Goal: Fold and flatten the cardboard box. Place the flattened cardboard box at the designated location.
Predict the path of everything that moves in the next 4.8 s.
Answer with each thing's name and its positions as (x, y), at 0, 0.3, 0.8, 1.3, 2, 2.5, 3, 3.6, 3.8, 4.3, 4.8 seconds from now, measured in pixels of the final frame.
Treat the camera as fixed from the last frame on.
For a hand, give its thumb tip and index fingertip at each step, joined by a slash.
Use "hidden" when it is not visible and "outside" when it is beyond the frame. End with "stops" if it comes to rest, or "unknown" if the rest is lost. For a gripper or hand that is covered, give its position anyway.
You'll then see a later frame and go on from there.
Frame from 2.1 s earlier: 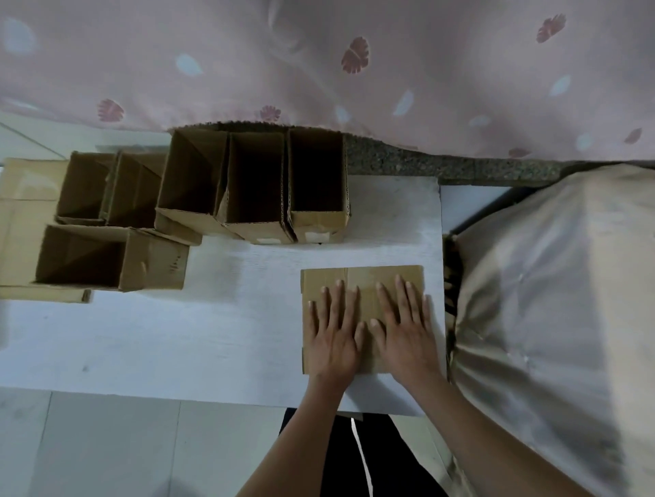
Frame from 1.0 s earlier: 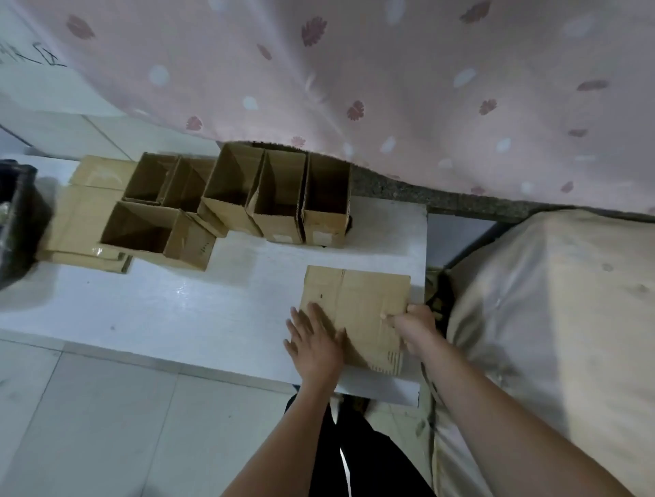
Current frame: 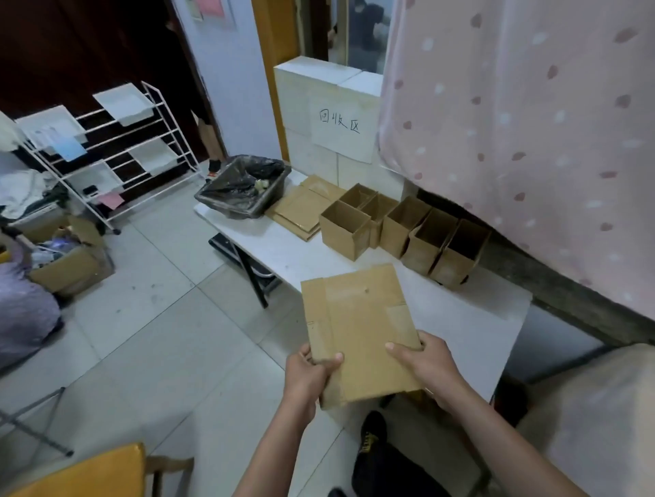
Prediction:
flattened cardboard box: (361, 333) (319, 305) (287, 217) (280, 180) (275, 166) (294, 179) (310, 196) stops
left hand: (344, 356)/(331, 344) (296, 321)/(286, 314) (266, 223)/(260, 222) (266, 184)/(254, 177) (260, 171)/(258, 165) (275, 180)/(275, 176) (292, 193)/(292, 189) (306, 194)/(314, 181) (308, 198)/(313, 186) (308, 199)/(313, 189) (298, 174)/(303, 173)
right hand: (388, 340)/(394, 337) (345, 310)/(352, 310) (307, 222)/(320, 226) (295, 186)/(314, 181) (277, 172)/(292, 172) (296, 187)/(309, 189) (314, 200)/(324, 204) (312, 198)/(332, 191) (312, 194)/(326, 191) (312, 197)/(326, 193) (303, 177)/(317, 180)

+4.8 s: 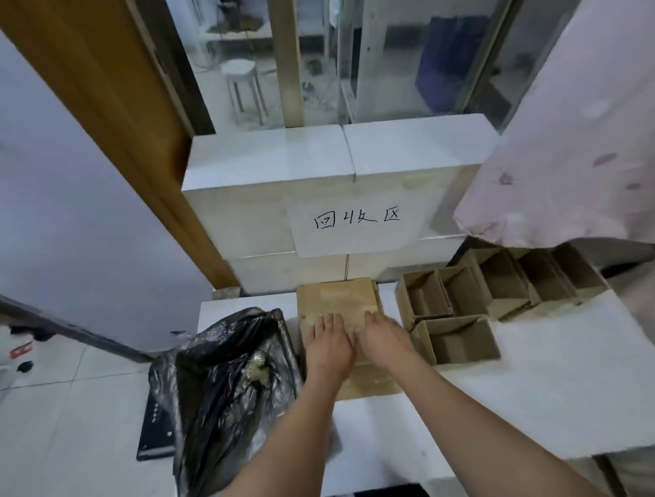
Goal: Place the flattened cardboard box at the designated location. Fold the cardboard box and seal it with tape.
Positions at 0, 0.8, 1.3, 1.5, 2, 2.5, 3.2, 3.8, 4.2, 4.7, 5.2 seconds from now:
small open cardboard box: (457, 341) (457, 341) (457, 341) (457, 341) (454, 345) (442, 344) (573, 360) (654, 369) (644, 362) (634, 374) (642, 376)
left hand: (350, 327)/(335, 312) (448, 419)/(422, 412) (508, 472)/(470, 466) (494, 438)/(458, 437) (444, 359)/(432, 358) (431, 344)/(425, 351) (575, 371)/(583, 382) (646, 390)/(651, 383) (649, 383)/(631, 368) outside/(646, 340) outside/(651, 342)
right hand: (360, 326)/(369, 309) (484, 428)/(484, 422) (552, 476)/(551, 464) (552, 439)/(550, 430) (515, 350)/(510, 351) (495, 339)/(493, 342) (654, 344)/outside outside outside outside outside

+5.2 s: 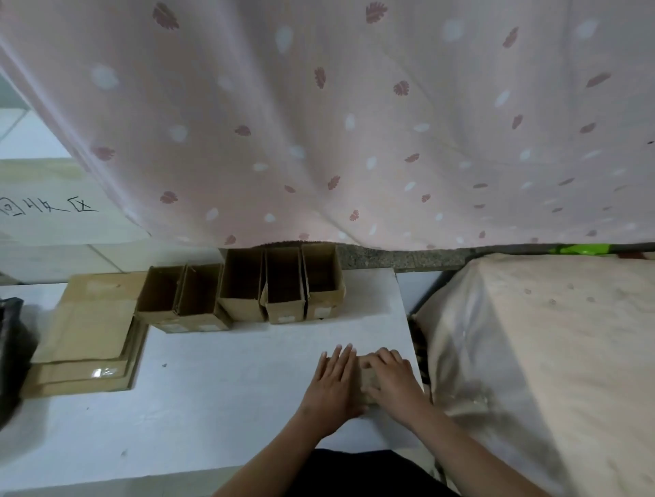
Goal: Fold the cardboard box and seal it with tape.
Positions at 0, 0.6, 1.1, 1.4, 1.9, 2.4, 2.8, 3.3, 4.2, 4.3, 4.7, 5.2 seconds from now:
small open cardboard box: (362, 381) (351, 375) (351, 373) (350, 374) (351, 374) (351, 374) (352, 369) (350, 367) (356, 362) (360, 360) (351, 360) (344, 364)
crumpled piece of clear tape: hidden hidden hidden hidden hidden hidden (381, 362) (386, 355) (376, 349) (376, 346) (369, 347) (346, 349)
left hand: (366, 402)/(352, 347) (358, 397)/(342, 340) (356, 396)/(342, 342) (356, 396)/(340, 342) (357, 396)/(338, 343) (357, 396)/(339, 343) (357, 391)/(336, 339) (355, 389)/(332, 338) (356, 390)/(350, 330) (356, 388)/(354, 334) (334, 390)/(336, 342) (352, 375)/(336, 334)
right hand: (361, 382)/(360, 357) (358, 373)/(352, 350) (358, 378)/(349, 358) (371, 376)/(362, 376) (362, 372)/(373, 344) (377, 367)/(380, 369) (384, 363)/(384, 367) (387, 359)/(388, 360) (383, 336)/(373, 339) (384, 333)/(368, 336) (378, 333)/(369, 343) (335, 358)/(339, 355)

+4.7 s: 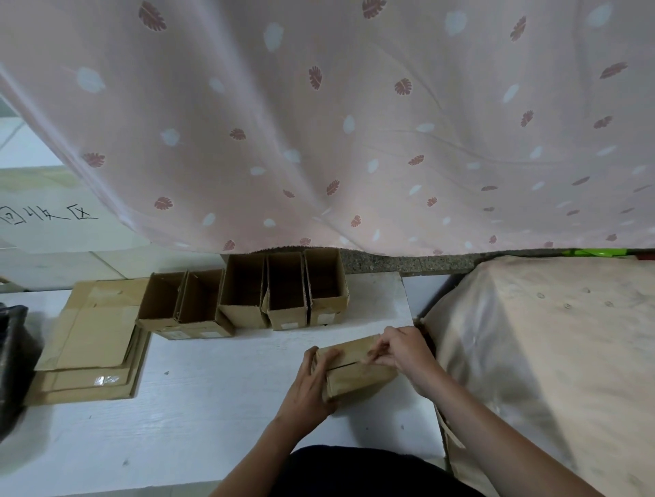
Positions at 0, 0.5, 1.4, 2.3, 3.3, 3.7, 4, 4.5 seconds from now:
crumpled piece of clear tape: (372, 357) (349, 359) (355, 354) (357, 366) (348, 360) (354, 360) (361, 359) (384, 350)
left hand: (337, 401)/(339, 350) (355, 385)/(339, 342) stops
right hand: (382, 341)/(373, 352) (337, 369)/(341, 365) (356, 355)/(354, 355) (360, 358)/(354, 359) (347, 356)/(334, 355) (361, 362)/(338, 345) (354, 364)/(351, 364) (380, 352)/(377, 350)

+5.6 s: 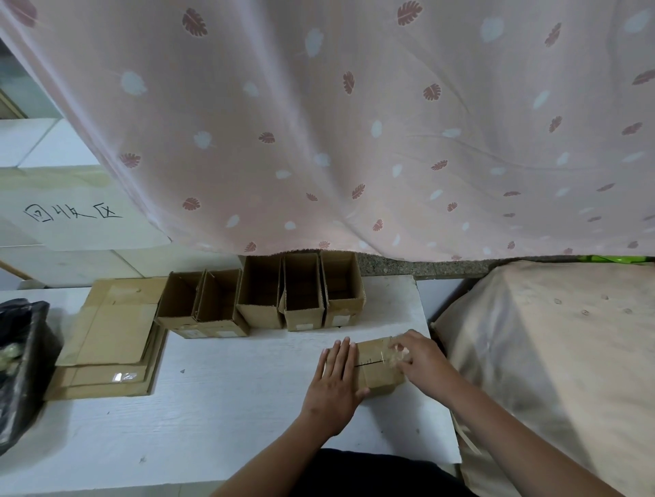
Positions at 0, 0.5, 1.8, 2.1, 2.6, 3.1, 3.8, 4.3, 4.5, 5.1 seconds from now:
crumpled piece of clear tape: (399, 356) (395, 362) (380, 363) (378, 370) (382, 368) (376, 373) (380, 369) (386, 368) (382, 365) (271, 408)
left hand: (368, 385)/(351, 342) (366, 386)/(350, 343) (359, 397)/(351, 336) (364, 396)/(358, 340) (348, 400)/(346, 343) (368, 390)/(350, 345) (363, 388)/(348, 345) (364, 386)/(352, 345) (353, 374)/(337, 340) (225, 422)/(205, 402)
right hand: (396, 363)/(388, 351) (387, 376)/(387, 367) (371, 380)/(382, 365) (369, 377)/(383, 369) (368, 380)/(372, 369) (364, 382)/(369, 365) (373, 377)/(378, 369) (381, 368)/(369, 355) (370, 365)/(364, 343) (261, 415)/(255, 401)

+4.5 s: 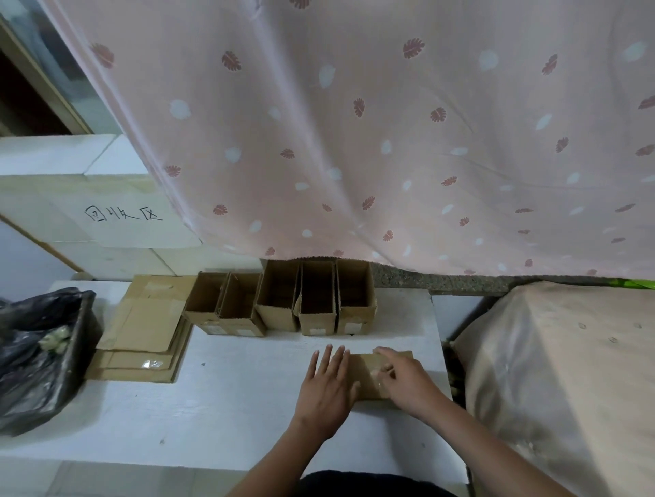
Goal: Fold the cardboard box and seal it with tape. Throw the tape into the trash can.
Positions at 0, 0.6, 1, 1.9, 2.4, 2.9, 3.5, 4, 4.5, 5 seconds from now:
crumpled piece of clear tape: (387, 371) (279, 401) (188, 394) outside (23, 351) (20, 355) (16, 359) stops
left hand: (357, 378)/(345, 344) (236, 410)/(219, 391) (116, 420)/(109, 399) outside outside outside outside outside (1, 402)/(26, 387) (71, 435)/(94, 419)
right hand: (374, 370)/(371, 349) (268, 407)/(264, 394) (172, 409)/(168, 395) outside (13, 359)/(10, 354) (18, 367)/(19, 364) (13, 360)/(26, 341) (1, 374)/(36, 351) (24, 406)/(68, 395) (94, 453)/(139, 442)

